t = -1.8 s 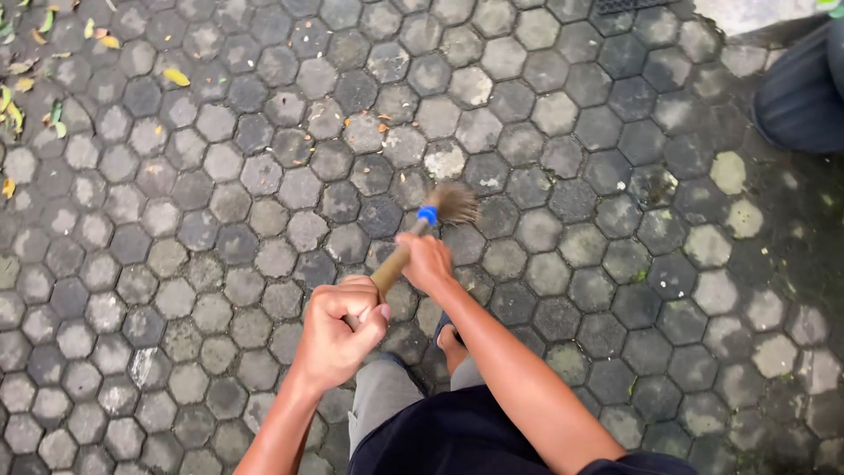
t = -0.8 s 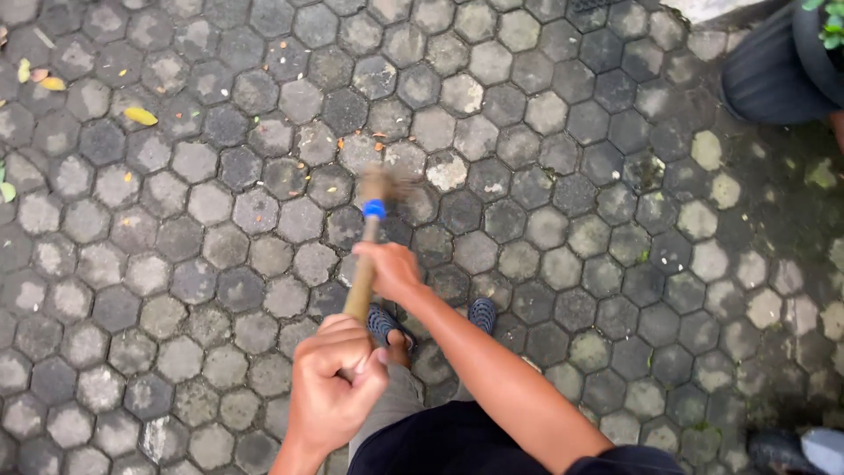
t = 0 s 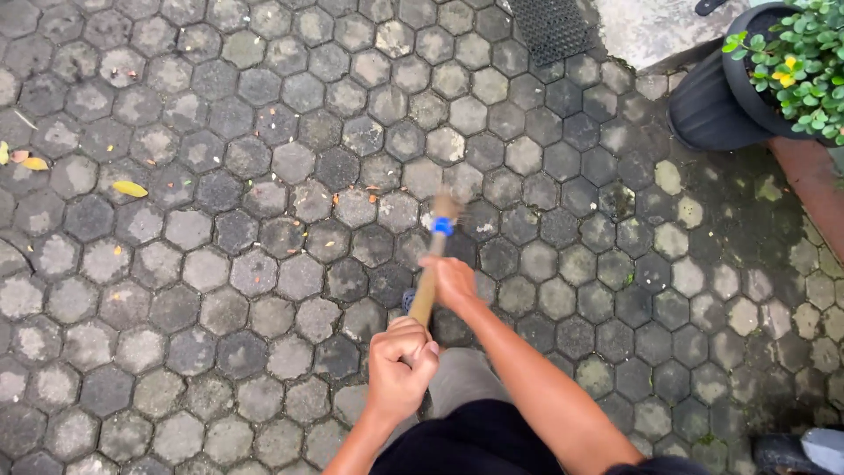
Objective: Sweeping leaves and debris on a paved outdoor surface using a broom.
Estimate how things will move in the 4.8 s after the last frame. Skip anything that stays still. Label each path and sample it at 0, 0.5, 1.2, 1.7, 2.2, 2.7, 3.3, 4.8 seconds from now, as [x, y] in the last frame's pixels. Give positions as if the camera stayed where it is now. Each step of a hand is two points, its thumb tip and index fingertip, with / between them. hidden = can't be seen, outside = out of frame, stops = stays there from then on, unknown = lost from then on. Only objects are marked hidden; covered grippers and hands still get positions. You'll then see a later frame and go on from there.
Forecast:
stick broom with wooden handle and blue collar: [433, 261] [370, 214] [330, 233] [390, 190] [297, 192] [305, 226] [288, 281] [82, 244]
left hand: [430, 341]/[403, 368] [459, 323]/[424, 354] [426, 311]/[408, 333] [370, 259]/[355, 299] [373, 264]/[348, 297] [319, 275]/[279, 315] [118, 363]/[118, 412] outside
right hand: [433, 281]/[417, 264] [360, 238]/[354, 224] [335, 264]/[324, 252] [404, 217]/[385, 203] [309, 225]/[302, 213] [307, 252]/[301, 257] [318, 306]/[316, 297] [175, 275]/[166, 265]

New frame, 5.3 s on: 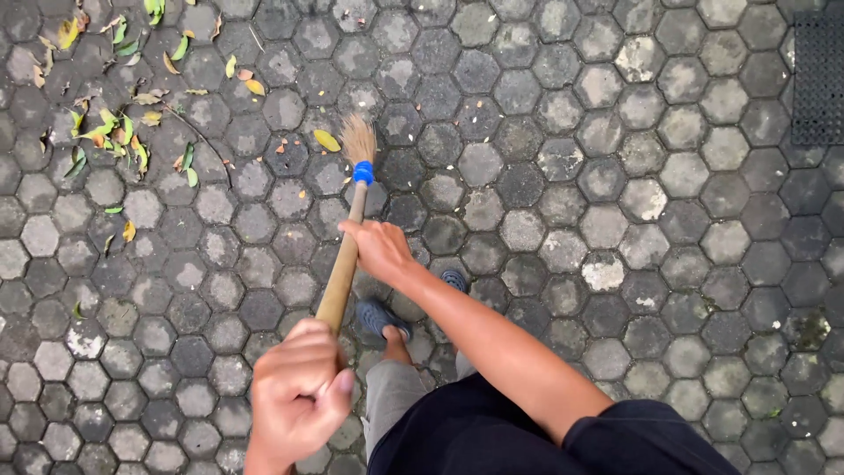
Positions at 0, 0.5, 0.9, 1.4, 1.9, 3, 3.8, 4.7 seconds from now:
stick broom with wooden handle and blue collar: [352, 231] [397, 243] [316, 201] [370, 231] [463, 201] [420, 190] [378, 211] [162, 191]
oval yellow leaf: [326, 140] [326, 140] [326, 140] [326, 140] [326, 140] [326, 140] [326, 140] [123, 99]
left hand: [351, 368]/[307, 404] [338, 295]/[296, 327] [338, 362]/[284, 395] [345, 309]/[284, 342] [381, 291]/[349, 318] [444, 298]/[414, 325] [353, 297]/[323, 331] [62, 295]/[21, 334]
right hand: [364, 246]/[344, 231] [395, 257]/[396, 247] [329, 224]/[316, 201] [375, 246]/[370, 239] [461, 217]/[450, 201] [417, 206]/[414, 193] [395, 220]/[393, 209] [212, 211]/[219, 206]

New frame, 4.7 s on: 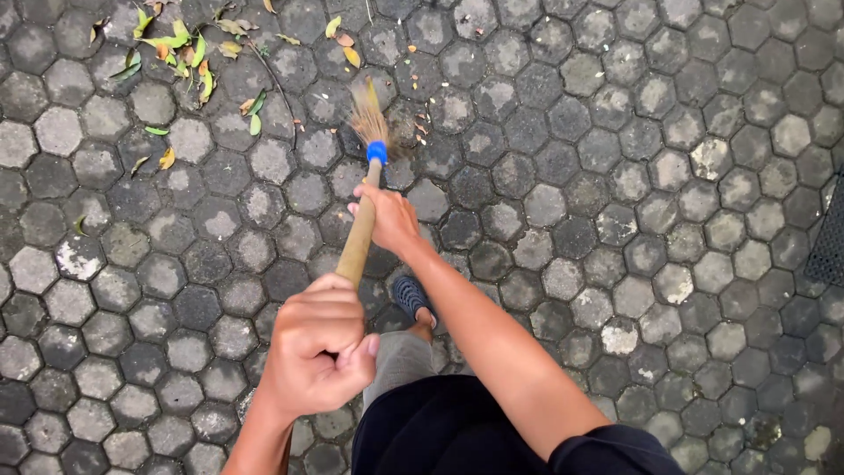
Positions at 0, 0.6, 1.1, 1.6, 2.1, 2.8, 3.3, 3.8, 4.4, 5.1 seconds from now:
stick broom with wooden handle and blue collar: [368, 198] [396, 176] [488, 154] [561, 94] [522, 67] [660, 56] [765, 7] outside [700, 6] outside
oval yellow leaf: [372, 98] outside stops
left hand: [377, 333]/[327, 364] [465, 303]/[426, 331] [516, 208]/[467, 258] [723, 171]/[640, 213] [706, 160]/[651, 186] [738, 79]/[708, 92] outside/[790, 41] outside outside outside
right hand: [351, 208]/[355, 203] [374, 194]/[371, 185] [449, 189]/[443, 175] [487, 140]/[487, 120] [450, 122]/[448, 103] [597, 102]/[597, 91] [673, 66]/[678, 56] [619, 55]/[617, 42] [614, 63]/[608, 55] [653, 37]/[651, 27]

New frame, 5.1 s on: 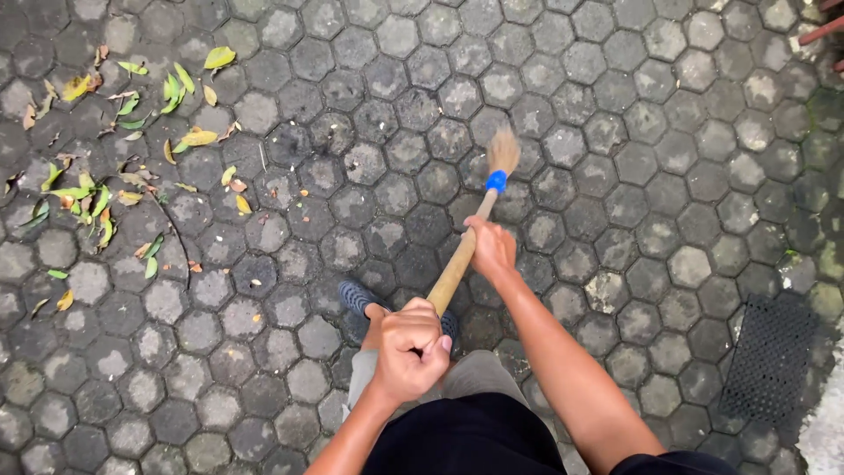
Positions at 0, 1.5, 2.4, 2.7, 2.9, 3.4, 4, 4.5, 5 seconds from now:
stick broom with wooden handle and blue collar: [475, 230] [366, 84] [419, 85] [336, 114] [329, 95] [357, 121] [374, 75] [297, 109] [409, 128]
left hand: [446, 334]/[411, 362] [409, 134]/[372, 177] [363, 103]/[357, 157] [399, 138]/[377, 176] [362, 148]/[336, 196] [409, 164]/[391, 191] [335, 111]/[357, 163] [373, 146]/[361, 188] [346, 159]/[330, 204]
right hand: [462, 237]/[462, 226] [376, 138]/[366, 124] [429, 141]/[416, 122] [342, 157]/[333, 148] [341, 142]/[330, 130] [370, 161]/[363, 151] [378, 121]/[376, 110] [314, 157]/[311, 148] [410, 165]/[420, 158]

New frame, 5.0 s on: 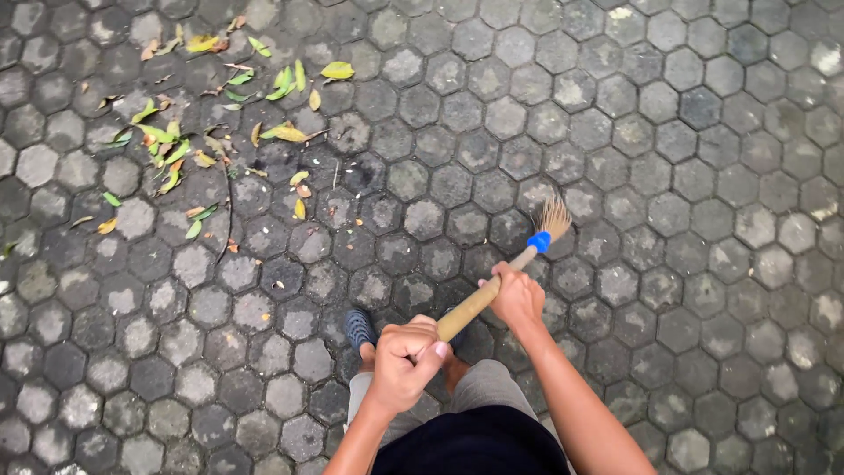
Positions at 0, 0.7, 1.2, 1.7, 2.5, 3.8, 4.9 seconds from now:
stick broom with wooden handle and blue collar: [500, 278] [291, 221] [271, 255] [290, 322] [162, 354] [66, 283] [42, 157]
oval yellow leaf: [290, 133] [290, 133] [290, 133] [290, 133] [290, 133] [290, 133] [49, 77]
left hand: [444, 341]/[410, 372] [169, 339]/[123, 367] [190, 338]/[132, 362] [59, 457]/[44, 472] outside outside outside
right hand: [478, 282]/[489, 277] [312, 238]/[312, 229] [290, 263]/[290, 260] [316, 308]/[321, 296] [226, 331]/[235, 321] [147, 290]/[150, 283] [119, 185]/[130, 178]

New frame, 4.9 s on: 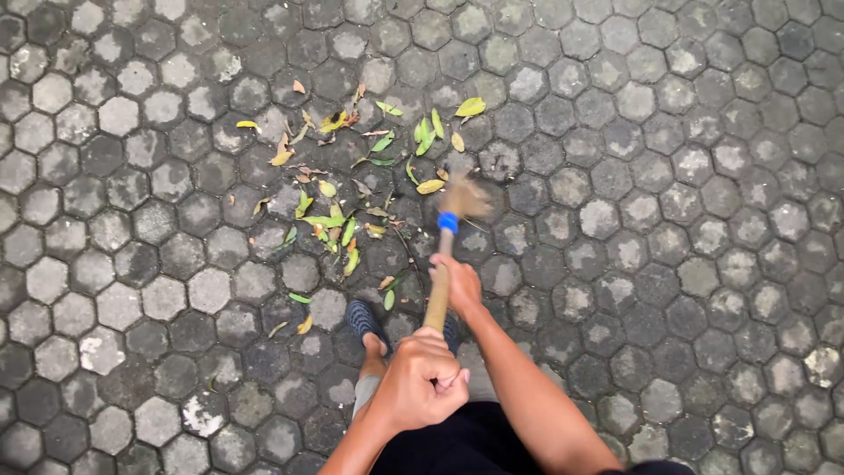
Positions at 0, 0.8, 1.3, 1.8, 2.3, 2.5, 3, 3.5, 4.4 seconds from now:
stick broom with wooden handle and blue collar: [443, 264] [445, 249] [340, 184] [463, 212] [406, 117] [480, 136] [384, 127] [459, 140] [433, 246]
oval yellow leaf: [430, 186] [117, 186] stops
broad yellow-green leaf: [470, 107] [470, 107] [470, 107] [470, 107] [470, 107] [470, 107] outside [201, 16] [201, 16]
left hand: [464, 370]/[428, 387] [379, 308]/[342, 325] [335, 314]/[294, 331] [417, 266]/[378, 279] [455, 214]/[404, 238] [450, 175]/[413, 212] [475, 196]/[446, 218] [424, 163]/[399, 203] [376, 281]/[344, 307]
right hand: [432, 272]/[431, 262] [446, 260]/[447, 253] [344, 202]/[349, 191] [454, 226]/[461, 222] [387, 154]/[389, 143] [454, 161]/[465, 152] [372, 159]/[372, 153] [435, 168]/[439, 164] [421, 255]/[419, 243]

